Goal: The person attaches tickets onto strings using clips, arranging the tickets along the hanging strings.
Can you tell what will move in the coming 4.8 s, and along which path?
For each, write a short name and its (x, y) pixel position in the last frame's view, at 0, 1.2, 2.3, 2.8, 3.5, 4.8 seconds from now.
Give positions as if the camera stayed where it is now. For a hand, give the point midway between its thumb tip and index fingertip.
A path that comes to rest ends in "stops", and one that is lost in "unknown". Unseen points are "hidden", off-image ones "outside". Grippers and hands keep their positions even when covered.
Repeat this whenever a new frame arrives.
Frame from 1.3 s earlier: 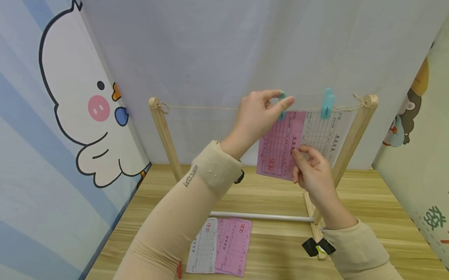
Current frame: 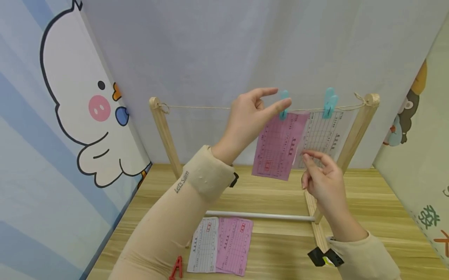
left hand: (278, 99) (252, 138) (231, 171) (226, 183) (211, 199) (186, 220)
right hand: (295, 154) (279, 175) (270, 202) (258, 214) (250, 224) (244, 234)

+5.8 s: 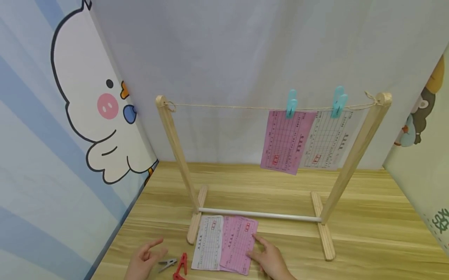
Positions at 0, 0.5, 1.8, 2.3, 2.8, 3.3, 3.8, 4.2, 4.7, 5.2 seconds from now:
pink paper ticket: (241, 246) (244, 247) (249, 243) (249, 243) (250, 243) (249, 243) (252, 242) (251, 240) stops
gray clip: (168, 264) (168, 264) hidden hidden (167, 256) (169, 243) (173, 234) (175, 231) (179, 222) (184, 215)
pink paper ticket: (227, 238) (229, 245) stops
left hand: (166, 237) (169, 255) unknown
right hand: (245, 237) (250, 239) (255, 236) (257, 237) (258, 238) (257, 239) (261, 237) (259, 238) (259, 234) (257, 235)

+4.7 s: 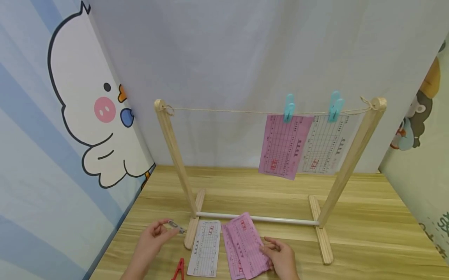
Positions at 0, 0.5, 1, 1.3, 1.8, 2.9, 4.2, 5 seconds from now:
pink paper ticket: (249, 245) (247, 244) (243, 238) (244, 232) (244, 224) (244, 199) (248, 175) (247, 161)
gray clip: (176, 226) (181, 220) (186, 203) (189, 194) (196, 184) (213, 150) (226, 123) (233, 107)
left hand: (177, 218) (182, 209) (184, 194) (187, 186) (195, 176) (212, 145) (226, 118) (233, 104)
right hand: (257, 238) (255, 239) (251, 234) (252, 229) (252, 223) (253, 202) (256, 183) (256, 171)

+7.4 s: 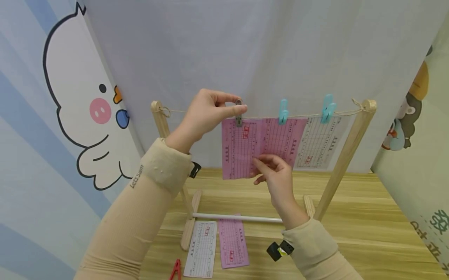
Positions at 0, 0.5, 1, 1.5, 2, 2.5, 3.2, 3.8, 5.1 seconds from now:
left hand: (241, 106) (241, 104) (235, 111) (225, 133) (214, 157) (204, 175) (191, 198) (186, 212) (176, 245)
right hand: (250, 159) (252, 158) (256, 164) (250, 181) (250, 193) (252, 203) (250, 222) (246, 232) (246, 239)

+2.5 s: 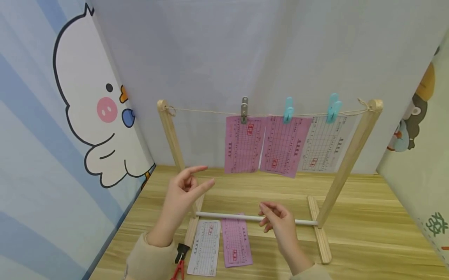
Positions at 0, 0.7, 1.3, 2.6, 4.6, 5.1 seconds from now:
left hand: (209, 173) (196, 195) (191, 209) (181, 240) unknown
right hand: (256, 201) (254, 220) (249, 229) (249, 236) (245, 243) (245, 243)

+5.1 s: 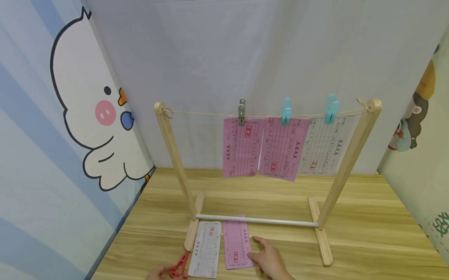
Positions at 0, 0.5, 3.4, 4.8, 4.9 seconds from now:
red clip: hidden (179, 260) (181, 251) stops
red clip: hidden (175, 272) hidden (173, 236) (174, 234)
right hand: (246, 240) (246, 240) (247, 242) (245, 252) (244, 252)

